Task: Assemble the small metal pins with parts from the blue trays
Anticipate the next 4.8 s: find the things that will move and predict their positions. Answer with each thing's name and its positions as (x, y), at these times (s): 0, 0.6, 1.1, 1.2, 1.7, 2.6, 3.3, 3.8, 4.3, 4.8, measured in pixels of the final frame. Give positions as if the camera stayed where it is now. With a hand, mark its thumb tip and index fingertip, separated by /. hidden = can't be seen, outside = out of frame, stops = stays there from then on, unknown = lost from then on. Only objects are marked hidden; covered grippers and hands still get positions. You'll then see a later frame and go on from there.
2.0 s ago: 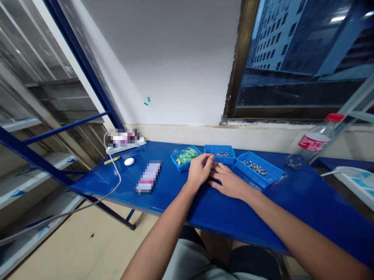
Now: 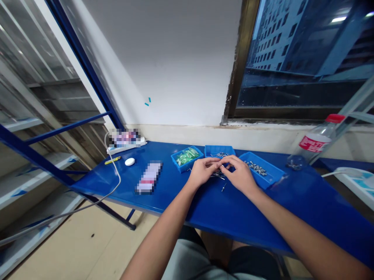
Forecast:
left hand: (222, 164)/(221, 161) (219, 167)/(217, 155) (220, 163)/(218, 158) (221, 163)/(220, 163) (215, 161)/(218, 157) (218, 162)/(220, 159) (216, 160)/(216, 156) (215, 159)/(216, 156) (216, 159)/(217, 157) (218, 162)/(217, 159)
right hand: (222, 166)/(219, 165) (222, 164)/(220, 165) (221, 165)/(220, 166) (220, 166)/(219, 166) (223, 162)/(221, 164) (223, 163)/(220, 163) (222, 158)/(223, 166) (218, 174)/(214, 176) (219, 172)/(215, 173) (221, 164)/(220, 163)

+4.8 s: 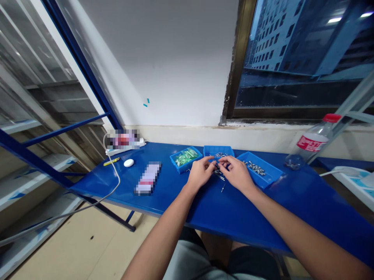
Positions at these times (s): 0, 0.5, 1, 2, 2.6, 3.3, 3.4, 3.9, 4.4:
small metal pin: (217, 163) (216, 163) (217, 163) (216, 164) (218, 165) (221, 159) (222, 154) (221, 159) hidden
left hand: (217, 163)/(216, 159) (216, 161)/(220, 163) (217, 166)/(218, 163) (216, 167)/(214, 153) (219, 170)/(219, 156) (218, 165)/(219, 163) (220, 171)/(222, 168) (213, 172)/(220, 169) (213, 166)/(219, 164)

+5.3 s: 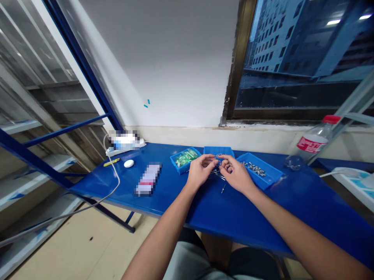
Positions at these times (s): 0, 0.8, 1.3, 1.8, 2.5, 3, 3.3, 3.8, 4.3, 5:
left hand: (218, 162)/(216, 158) (219, 171)/(220, 160) (218, 164)/(214, 154) (216, 164)/(216, 159) (217, 165)/(220, 163) (216, 165)/(218, 162) (215, 164)/(216, 159) (222, 167)/(221, 161) (219, 170)/(215, 150) (219, 163)/(214, 150)
right hand: (220, 167)/(218, 160) (220, 167)/(220, 167) (220, 166)/(220, 170) (222, 161)/(221, 169) (223, 174)/(216, 174) (224, 170)/(213, 166) (225, 168)/(217, 161) (225, 168)/(221, 167) (222, 168)/(220, 168) (224, 165)/(223, 168)

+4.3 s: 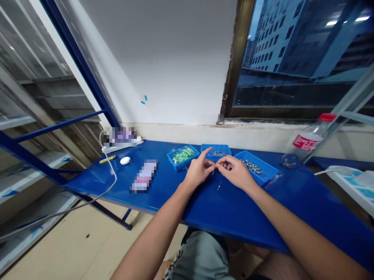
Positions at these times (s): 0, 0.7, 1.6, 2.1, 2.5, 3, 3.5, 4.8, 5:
left hand: (215, 168)/(212, 148) (215, 161)/(211, 148) (215, 174)/(218, 168) (210, 170)/(215, 166) (214, 167)/(216, 164) (215, 165)/(217, 163) (217, 165)/(219, 165) (214, 167)/(216, 164) (212, 169)/(216, 159)

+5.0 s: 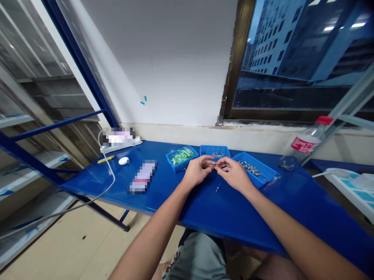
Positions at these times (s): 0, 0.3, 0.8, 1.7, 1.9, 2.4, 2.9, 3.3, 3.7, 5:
small metal pin: (218, 187) (218, 187) (218, 188) (217, 163) (216, 162) (216, 161) (217, 161) (217, 163) (215, 165) (220, 155)
left hand: (211, 170)/(215, 160) (215, 167)/(217, 161) (210, 162)/(213, 162) (217, 164)/(220, 162) (217, 164)/(216, 161) (216, 165)/(210, 161) (216, 165)/(211, 157) (218, 166)/(216, 162) (215, 170)/(213, 159) (211, 168)/(216, 167)
right hand: (216, 168)/(217, 166) (223, 166)/(219, 162) (216, 184)/(212, 178) (222, 167)/(218, 169) (220, 166)/(217, 168) (219, 162)/(219, 160) (220, 167)/(215, 157) (220, 166)/(216, 165) (217, 166)/(216, 165) (218, 159)/(218, 165)

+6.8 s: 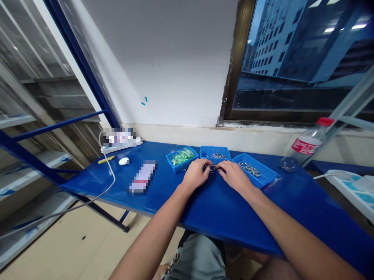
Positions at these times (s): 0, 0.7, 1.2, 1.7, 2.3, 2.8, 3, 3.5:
left hand: (209, 167)/(213, 167) (209, 166)/(213, 164) (216, 170)/(218, 166) (214, 166)/(215, 162) (215, 165)/(216, 166) (214, 168)/(216, 165) stops

